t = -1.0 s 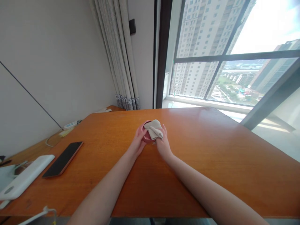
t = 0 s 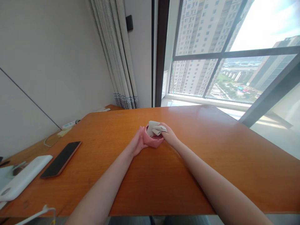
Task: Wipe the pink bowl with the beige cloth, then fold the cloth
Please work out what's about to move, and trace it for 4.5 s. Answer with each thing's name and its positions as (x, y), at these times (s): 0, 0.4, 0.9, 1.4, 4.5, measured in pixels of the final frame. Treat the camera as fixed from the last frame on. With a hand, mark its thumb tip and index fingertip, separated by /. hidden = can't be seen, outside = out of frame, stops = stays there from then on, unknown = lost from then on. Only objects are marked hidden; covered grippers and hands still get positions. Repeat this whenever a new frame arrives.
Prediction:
pink bowl: (153, 137) (144, 127) (151, 138) (151, 142) (150, 131)
beige cloth: (156, 129) (149, 128) (154, 129) hidden (160, 125)
left hand: (144, 128)/(152, 127) (143, 127)/(143, 119) (144, 129)/(148, 125) (144, 128)/(152, 129) (144, 128)/(146, 126)
right hand: (158, 130)/(155, 128) (150, 136)/(148, 128) (155, 131)/(154, 127) unknown

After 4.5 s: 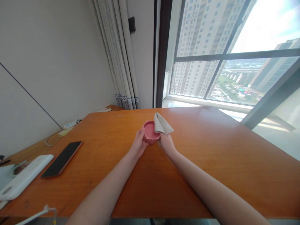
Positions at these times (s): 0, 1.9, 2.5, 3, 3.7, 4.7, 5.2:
beige cloth: (162, 126) hidden (161, 123) (160, 123) (162, 126) (164, 132) (165, 133)

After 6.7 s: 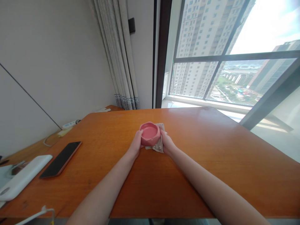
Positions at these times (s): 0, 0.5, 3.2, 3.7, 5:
pink bowl: (150, 134) (154, 138) (201, 128) stops
beige cloth: (160, 140) (164, 132) (156, 142) (158, 144) (156, 138)
right hand: (157, 128)/(154, 129) (161, 127)/(158, 129) (209, 126)/(208, 124) (203, 121)/(205, 115) (174, 133)/(174, 128)

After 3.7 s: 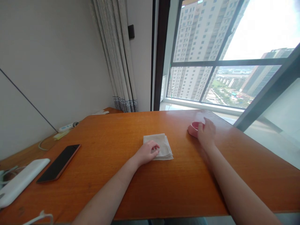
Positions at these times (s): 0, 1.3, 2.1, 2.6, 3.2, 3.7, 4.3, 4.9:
beige cloth: (158, 146) (156, 140) (159, 147) (158, 147) (154, 145) stops
left hand: (159, 151)/(160, 150) (126, 133)/(120, 129) (150, 143)/(149, 138) (138, 137)/(139, 140) (131, 135)/(133, 136) (134, 135)/(134, 134) (152, 145)/(152, 139) (136, 140)/(130, 139)
right hand: (201, 124)/(202, 118) (173, 135)/(173, 131) (161, 143)/(164, 136) (165, 141)/(167, 136) (176, 141)/(176, 138) (177, 143)/(175, 143) (163, 141)/(166, 134) (170, 142)/(170, 134)

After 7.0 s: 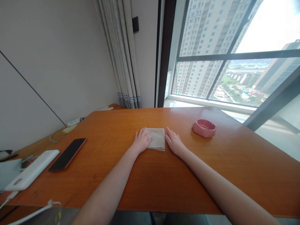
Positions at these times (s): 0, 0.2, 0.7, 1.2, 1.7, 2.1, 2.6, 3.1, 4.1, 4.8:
beige cloth: (154, 139) (172, 141) (198, 149) (225, 154) stops
left hand: (153, 138)/(151, 131) (164, 145)/(162, 135) (160, 145)/(158, 137) (159, 143)/(159, 137) (151, 132)/(152, 130) (152, 134)/(154, 135) stops
right hand: (166, 135)/(166, 128) (161, 138)/(160, 130) (178, 150)/(178, 138) (194, 145)/(191, 141) (154, 132)/(152, 127) (154, 133)/(151, 133) (154, 134)/(151, 134) (154, 133)/(151, 133) (197, 124)/(203, 126) (193, 128)/(202, 127)

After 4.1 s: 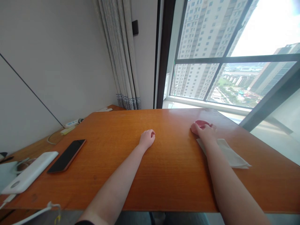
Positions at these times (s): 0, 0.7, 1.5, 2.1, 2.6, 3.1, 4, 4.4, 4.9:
pink bowl: (202, 128) (200, 128) (161, 130) (112, 127) (109, 129) stops
beige cloth: (224, 154) (224, 154) (224, 154) (224, 154) (224, 154) (166, 153) (93, 153) stops
left hand: (153, 135)/(155, 135) (153, 135)/(155, 136) (161, 140)/(162, 137) (119, 132)/(116, 130) (116, 134)/(112, 130) (149, 155)/(153, 150) (113, 148)/(109, 151) (124, 145)/(117, 139) (155, 131)/(155, 130)
right hand: (195, 125)/(201, 127) (192, 129)/(200, 127) (158, 137)/(160, 130) (162, 131)/(164, 123) (179, 128)/(179, 127) unknown

